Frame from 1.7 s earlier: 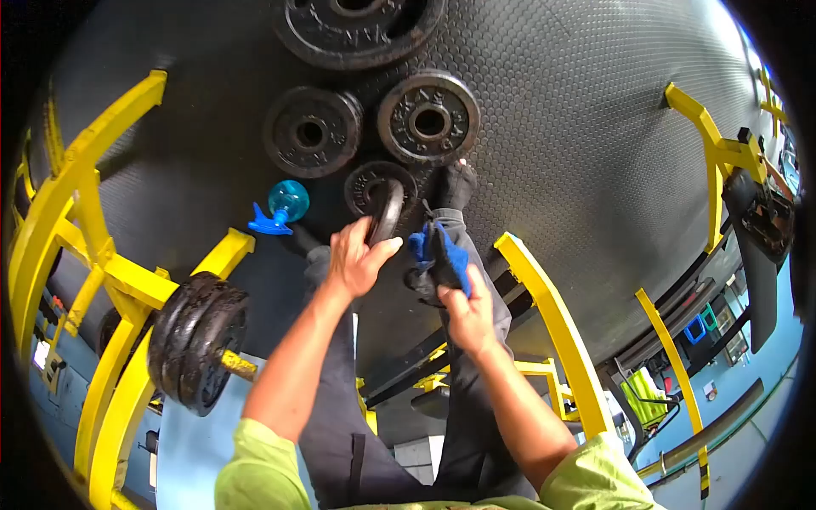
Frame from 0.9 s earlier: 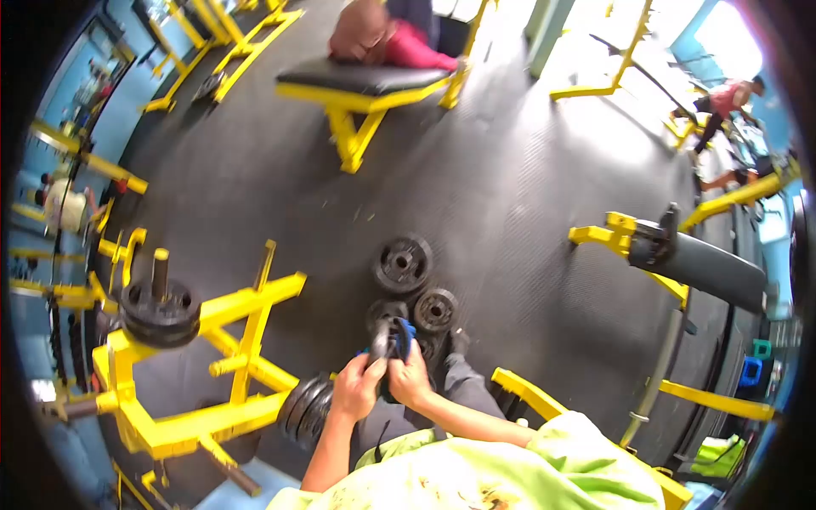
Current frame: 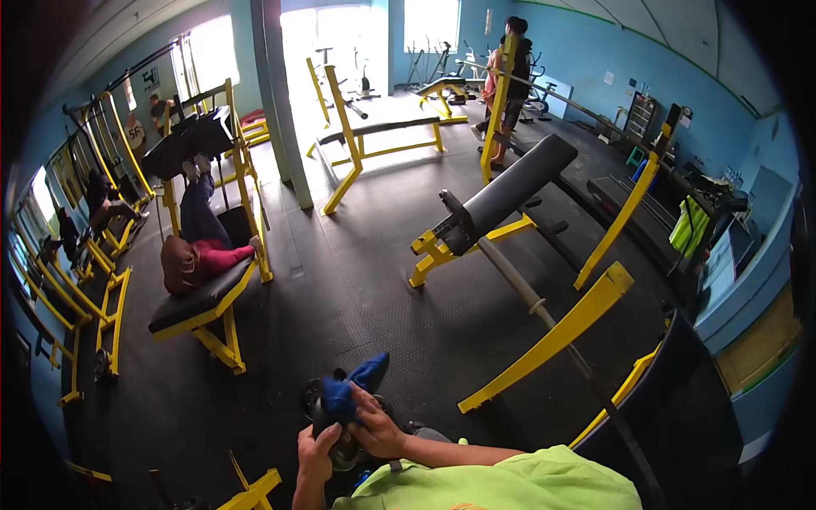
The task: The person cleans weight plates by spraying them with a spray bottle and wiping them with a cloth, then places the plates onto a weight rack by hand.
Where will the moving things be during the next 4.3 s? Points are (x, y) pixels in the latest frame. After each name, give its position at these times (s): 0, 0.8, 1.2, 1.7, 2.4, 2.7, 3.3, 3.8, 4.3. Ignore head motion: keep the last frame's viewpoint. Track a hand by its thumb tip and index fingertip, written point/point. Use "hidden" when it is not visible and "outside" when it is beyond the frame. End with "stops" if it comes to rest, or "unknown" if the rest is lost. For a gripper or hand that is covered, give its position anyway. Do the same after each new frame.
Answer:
small black weight plate: (339, 436) (321, 432) (293, 415) (294, 419) (266, 413) (259, 416) (245, 395) (263, 409) (316, 452)
blue and gray cloth: (347, 393) (324, 437) (343, 419) (328, 366) (304, 365) (291, 360) (328, 434) (277, 390) (332, 421)
left hand: (333, 425)/(340, 427) (286, 427)/(309, 416) (257, 427)/(274, 407) (270, 424)/(274, 415) (234, 422)/(235, 400) (233, 426)/(235, 403) (213, 414)/(224, 390) (232, 420)/(266, 393) (318, 462)/(301, 441)
right hand: (350, 427)/(340, 408) (333, 465)/(317, 449) (357, 431)/(344, 421) (333, 405)/(319, 376) (309, 437)/(301, 402) (301, 416)/(279, 377) (320, 469)/(304, 458) (268, 441)/(258, 426) (309, 410)/(314, 432)

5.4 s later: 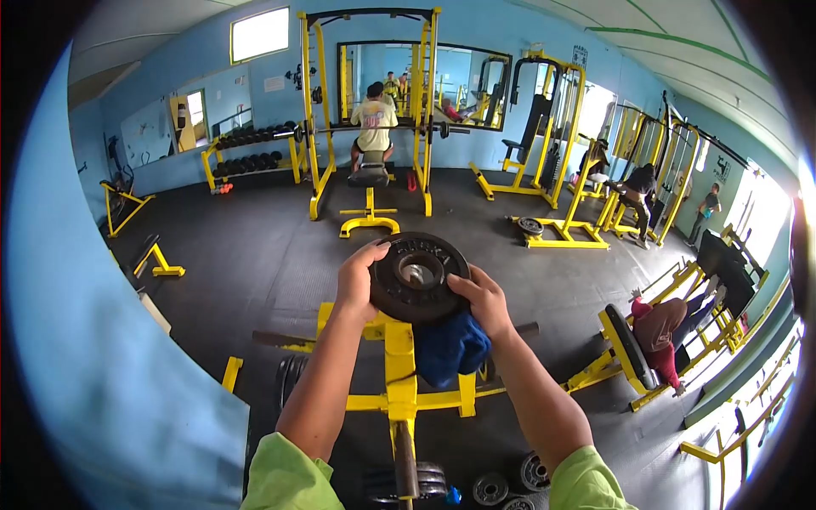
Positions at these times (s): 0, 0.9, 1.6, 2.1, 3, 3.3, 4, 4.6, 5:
small black weight plate: (418, 277) (402, 288) (402, 308) stops
small black weight plate: (518, 505) (518, 505) (518, 505) (518, 505) (518, 505) (518, 505) outside outside outside
blue and gray cloth: (451, 348) (434, 337) (439, 346) (452, 377) outside outside outside outside outside
left hand: (382, 245)/(396, 240) (381, 272)/(384, 262) (378, 292)/(377, 289) (377, 310)/(367, 293) outside outside outside/(472, 505) outside (643, 508)/(643, 509)
right hand: (452, 277)/(447, 266) (421, 292)/(425, 297) (423, 309)/(426, 307) (452, 358)/(448, 360) outside outside outside outside outside

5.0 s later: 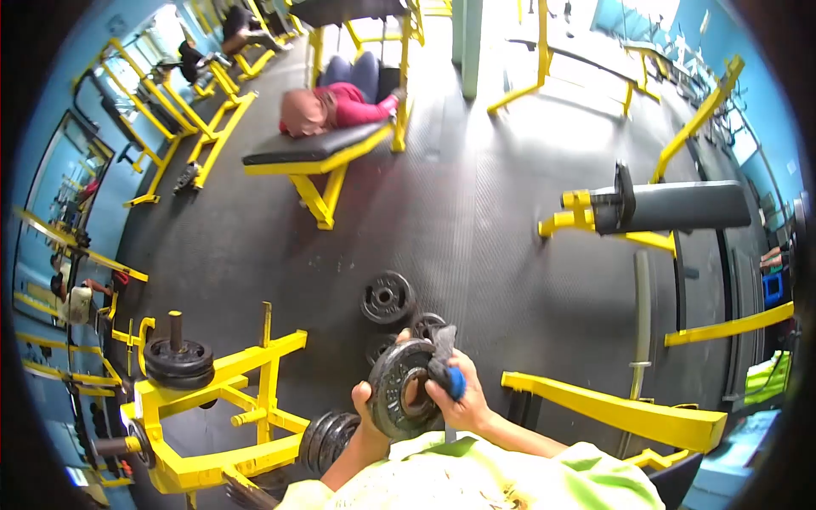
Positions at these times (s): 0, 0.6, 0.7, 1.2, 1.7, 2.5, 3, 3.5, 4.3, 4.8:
small black weight plate: (408, 389) (350, 411) (347, 412) (337, 403) (328, 403) (336, 430) (318, 423) (288, 425) (264, 415) (259, 476)
blue and gray cloth: (445, 365) (355, 431) (343, 418) (357, 426) (347, 451) (308, 435) (311, 439) (318, 472) (267, 501) outside
left hand: (357, 384)/(402, 338) (276, 421)/(321, 394) (274, 420)/(318, 392) (255, 414)/(299, 377) (250, 425)/(287, 384) (260, 446)/(288, 412) (292, 448)/(279, 420) (237, 480)/(217, 446) (198, 473)/(203, 424) outside/(204, 485)
right hand: (430, 388)/(445, 365) (352, 461)/(328, 453) (370, 434)/(349, 423) (376, 444)/(354, 429) (375, 492)/(337, 494) (331, 453)/(306, 441) (309, 445)/(281, 427) (285, 485)/(277, 432) (258, 502)/(240, 479) outside

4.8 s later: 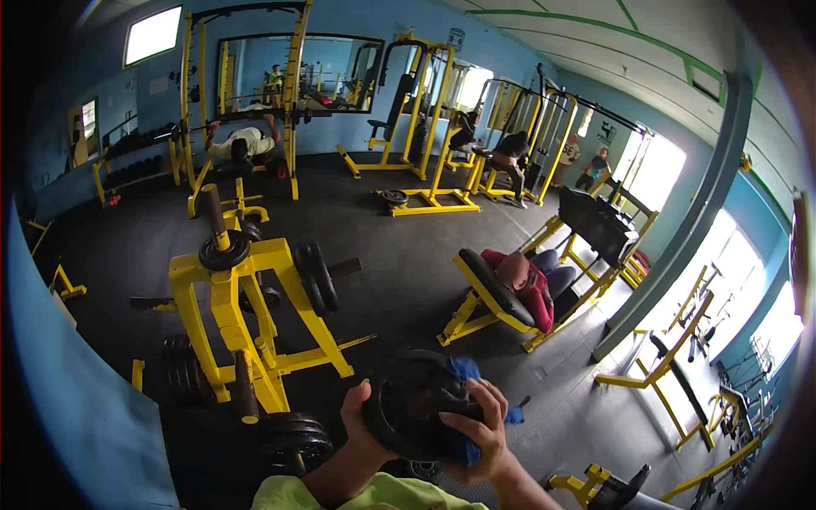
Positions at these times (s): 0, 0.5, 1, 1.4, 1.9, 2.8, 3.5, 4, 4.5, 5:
small black weight plate: (418, 405) (441, 420) (400, 415) (371, 382) (360, 375) (338, 369) (340, 387) (300, 372) (211, 253) (203, 178)
blue and gray cloth: (469, 405) (459, 396) (418, 380) (404, 381) (383, 376) (344, 362) (380, 442) (353, 427) (261, 324) (230, 230)
left hand: (360, 384)/(425, 371) (400, 395)/(441, 389) (368, 389)/(404, 382) (340, 360)/(383, 365) (327, 352)/(367, 358) (306, 348)/(340, 354) (296, 364)/(342, 358) (269, 360)/(288, 344) (173, 237)/(199, 221) (184, 168)/(196, 164)
right hand: (442, 450)/(450, 411) (435, 390)/(434, 365) (396, 399)/(399, 376) (373, 431)/(365, 413) (363, 409)/(368, 376) (313, 394)/(307, 371) (375, 396)/(369, 394) (334, 372)/(333, 364) (249, 260)/(251, 259) (228, 170)/(227, 178)

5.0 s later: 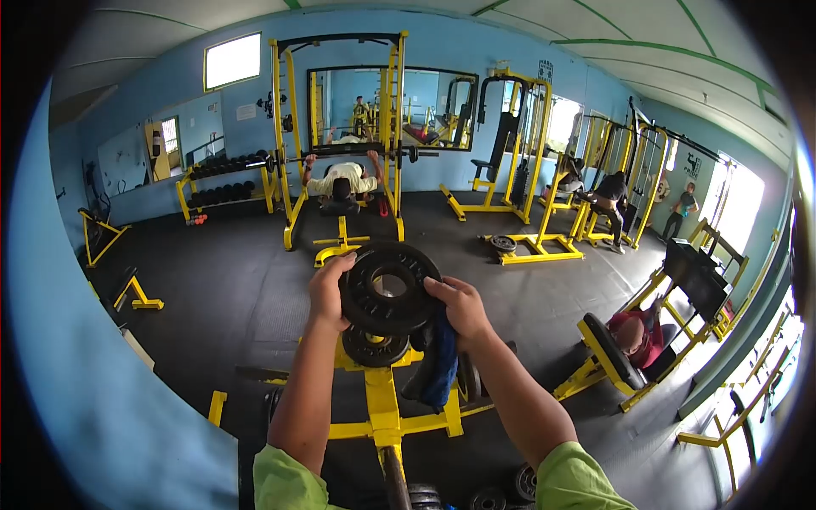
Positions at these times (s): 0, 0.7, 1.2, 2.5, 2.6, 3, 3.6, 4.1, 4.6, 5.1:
small black weight plate: (390, 287) (372, 288) (379, 333) stops
blue and gray cloth: (435, 360) (417, 337) (424, 371) (515, 473) (542, 504) outside outside outside outside outside
blue spray bottle: outside outside outside outside outside outside outside outside (452, 509) outside
left hand: (348, 260)/(363, 253) (340, 269)/(351, 267) (346, 308)/(357, 305) (505, 479)/(508, 459) (521, 506)/(529, 498) outside outside outside (460, 507)/(451, 497) outside
right hand: (428, 278)/(419, 283) (402, 278)/(397, 286) (399, 321)/(406, 332) (523, 450)/(530, 445) (554, 509)/(564, 497) outside outside outside outside outside

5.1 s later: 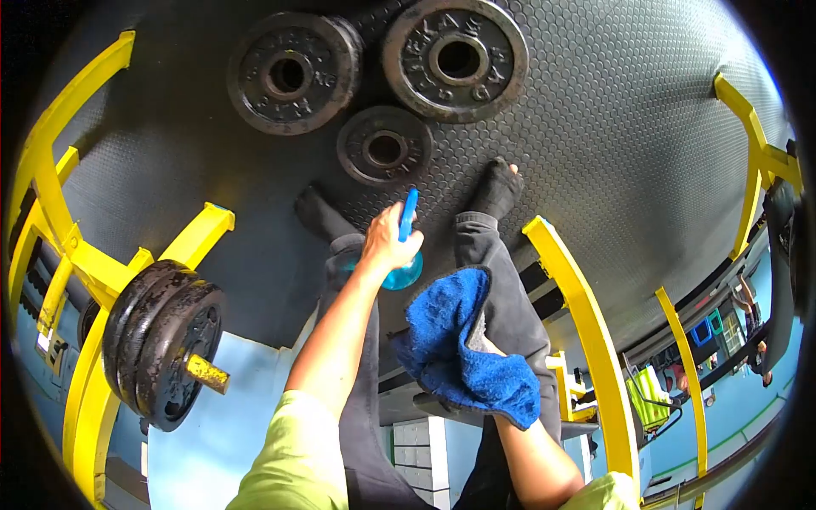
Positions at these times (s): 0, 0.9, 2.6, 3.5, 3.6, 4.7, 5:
blue and gray cloth: (465, 348) (407, 160) hidden hidden hidden hidden hidden
blue spray bottle: (400, 252) (262, 182) hidden hidden hidden hidden hidden
left hand: (415, 232)/(409, 208) (273, 185)/(222, 182) unknown
right hand: (461, 333)/(472, 323) (408, 146)/(437, 143) unknown

